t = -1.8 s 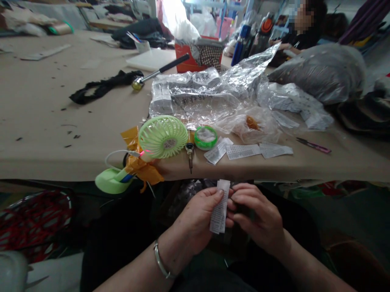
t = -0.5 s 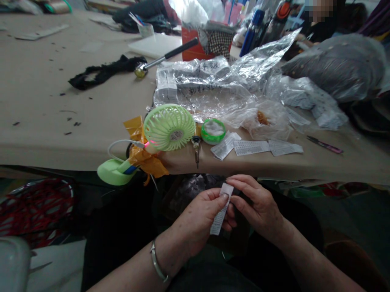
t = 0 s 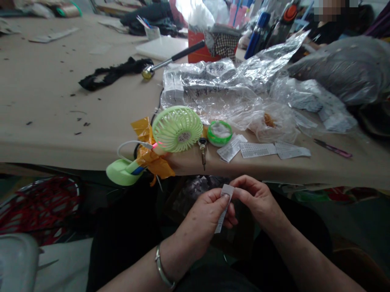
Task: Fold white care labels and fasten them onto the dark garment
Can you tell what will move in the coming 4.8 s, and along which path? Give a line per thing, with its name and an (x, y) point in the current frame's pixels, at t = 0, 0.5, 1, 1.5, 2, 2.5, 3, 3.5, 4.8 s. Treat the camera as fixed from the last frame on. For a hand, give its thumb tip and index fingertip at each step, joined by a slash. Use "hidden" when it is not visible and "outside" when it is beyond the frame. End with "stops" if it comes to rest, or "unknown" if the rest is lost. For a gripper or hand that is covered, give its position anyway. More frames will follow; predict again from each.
white care label stack: (224, 207) (208, 183) (204, 179) (204, 179) (203, 194) hidden hidden hidden hidden
white care label stack: hidden hidden hidden hidden hidden (233, 155) (235, 185) (235, 188) (242, 195)
white care label: hidden hidden hidden hidden hidden hidden (259, 147) (255, 156) hidden
white care label: hidden hidden hidden hidden hidden hidden hidden (298, 147) (295, 156)
left hand: (234, 194)/(237, 204) (214, 187)/(219, 189) (202, 177)/(206, 179) (200, 173)/(205, 176) (201, 183)/(206, 185) (213, 187)/(216, 189) (242, 173)/(243, 175) (239, 176)/(243, 180) (248, 181)/(250, 186)
right hand: (233, 189)/(231, 190) (213, 181)/(214, 185) (209, 175)/(207, 179) (208, 172)/(207, 177) (217, 178)/(215, 178) (234, 165)/(230, 162) (245, 181)/(243, 169) (259, 167)/(253, 164) (296, 172)/(291, 165)

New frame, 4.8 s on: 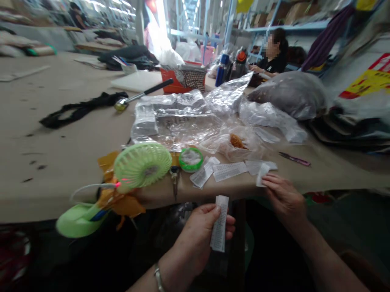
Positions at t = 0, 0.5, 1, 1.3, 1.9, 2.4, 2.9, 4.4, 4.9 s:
white care label stack: (220, 223) (201, 229) (193, 235) (194, 240) (199, 251) (192, 248) (187, 239) (177, 211) hidden
white care label: (263, 174) (198, 216) hidden hidden hidden hidden hidden hidden hidden
left hand: (225, 206)/(227, 211) (212, 214)/(212, 216) (197, 217)/(200, 221) (200, 222)/(205, 225) (207, 231)/(213, 243) (202, 228)/(208, 235) (192, 224)/(199, 236) (174, 206)/(180, 208) (180, 220)/(184, 212)
right hand: (268, 188)/(262, 182) (210, 239)/(199, 239) (200, 249)/(192, 248) (208, 236)/(201, 222) (204, 240)/(194, 226) (201, 229)/(195, 212) (189, 219)/(194, 222) (181, 204)/(181, 208) (196, 175)/(192, 166)

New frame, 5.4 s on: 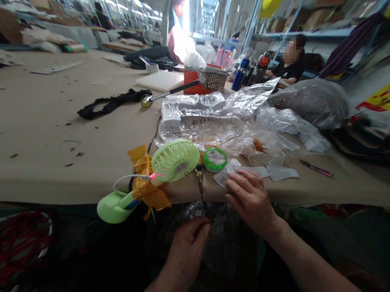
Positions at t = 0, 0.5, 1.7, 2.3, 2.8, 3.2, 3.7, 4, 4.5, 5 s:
white care label stack: (226, 174) (232, 196) (242, 221) (243, 226) (243, 226) (235, 224) (238, 231) (245, 244) (238, 239) (233, 239)
white care label: hidden hidden (284, 173) (284, 173) (283, 197) hidden hidden hidden hidden hidden
left hand: (210, 225)/(214, 226) (229, 204)/(238, 209) (248, 204)/(252, 205) (251, 210)/(251, 214) (250, 211)/(253, 214) (245, 210)/(243, 212) (243, 215)/(249, 220) (252, 224)/(259, 240) (245, 222)/(251, 234) (242, 222)/(247, 231)
right hand: (230, 192)/(226, 182) (241, 212)/(235, 211) (251, 230)/(245, 232) (275, 192)/(277, 176) (286, 209)/(281, 205) (242, 239)/(233, 240) (252, 224)/(248, 206) (253, 231)/(236, 215) (245, 221)/(237, 202) (242, 222)/(234, 206)

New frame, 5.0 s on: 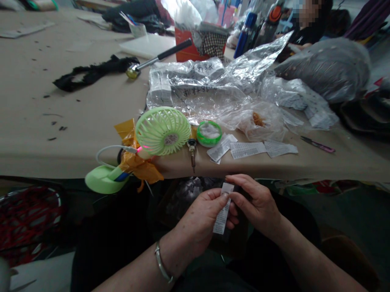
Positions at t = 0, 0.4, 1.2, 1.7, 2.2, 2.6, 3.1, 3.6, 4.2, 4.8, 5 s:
white care label stack: (223, 208) (217, 207) (193, 187) (193, 187) (192, 190) hidden hidden hidden hidden hidden hidden
white care label stack: hidden hidden hidden hidden hidden (219, 148) (224, 161) (225, 191) (231, 195) (231, 198) (232, 200)
left hand: (233, 193)/(238, 202) (225, 192)/(229, 202) (191, 181)/(197, 182) (191, 179)/(197, 182) (191, 179)/(197, 183) (195, 189)/(198, 182) (221, 183)/(225, 188) (232, 176)/(234, 181) (238, 182)/(243, 181) (240, 185)/(242, 186) (240, 186)/(241, 189)
right hand: (233, 194)/(226, 180) (222, 186)/(223, 190) (199, 178)/(197, 183) (199, 176)/(197, 180) (199, 176)/(197, 179) (220, 168)/(216, 157) (229, 175)/(224, 175) (243, 169)/(242, 156) (239, 199)/(235, 201) (252, 193)/(248, 183) (267, 169)/(275, 150)

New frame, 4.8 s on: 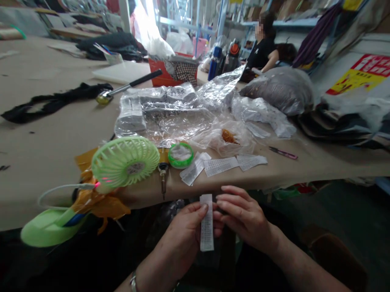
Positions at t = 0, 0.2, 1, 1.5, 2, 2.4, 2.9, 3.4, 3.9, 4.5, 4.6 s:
white care label stack: (207, 222) (208, 223) (205, 226) (199, 225) (200, 235) (200, 240) (189, 237) (181, 238) (168, 217) (164, 212) (164, 213)
white care label: (252, 161) (252, 161) (208, 216) hidden hidden hidden hidden hidden hidden hidden hidden
left hand: (214, 205)/(217, 206) (216, 207)/(218, 209) (213, 208)/(217, 208) (205, 205)/(208, 209) (209, 214)/(215, 224) (211, 219)/(214, 240) (201, 219)/(205, 225) (188, 219)/(194, 230) (173, 221)/(180, 221) (161, 209)/(168, 210) (161, 208)/(167, 209)
right hand: (227, 212)/(221, 204) (243, 183)/(247, 164) (217, 228)/(211, 230) (206, 235)/(199, 239) (211, 218)/(204, 203) (202, 228)/(197, 220) (198, 221)/(191, 206) (188, 213)/(188, 213) (173, 213)/(173, 218) (170, 205)/(169, 209) (170, 204)/(169, 208)

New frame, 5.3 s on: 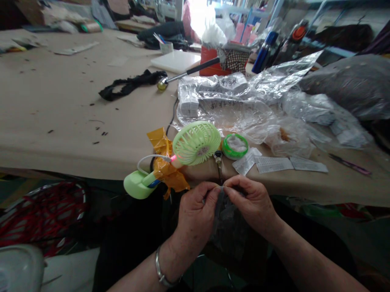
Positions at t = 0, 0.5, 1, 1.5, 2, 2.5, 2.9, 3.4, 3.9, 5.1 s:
white care label stack: hidden hidden (246, 161) (252, 189) (253, 212) (261, 220) (264, 221) (258, 225) (256, 224) (248, 235)
white care label: hidden hidden hidden (280, 161) (278, 161) (275, 207) hidden hidden hidden hidden
left hand: (218, 190)/(223, 194) (217, 204)/(218, 200) (223, 210)/(229, 211) (249, 188)/(258, 195) (262, 196)/(263, 200) (268, 202)/(274, 202) (279, 209)/(277, 208) (270, 207)/(267, 208) (267, 207)/(264, 207) (258, 214)/(264, 221)
right hand: (226, 189)/(223, 192) (240, 159)/(236, 147) (248, 181)/(242, 171) (259, 206)/(254, 205) (270, 181)/(268, 170) (277, 215)/(273, 218) (266, 235)/(263, 240) (302, 183)/(302, 168) (326, 182)/(319, 178) (264, 224)/(256, 203)

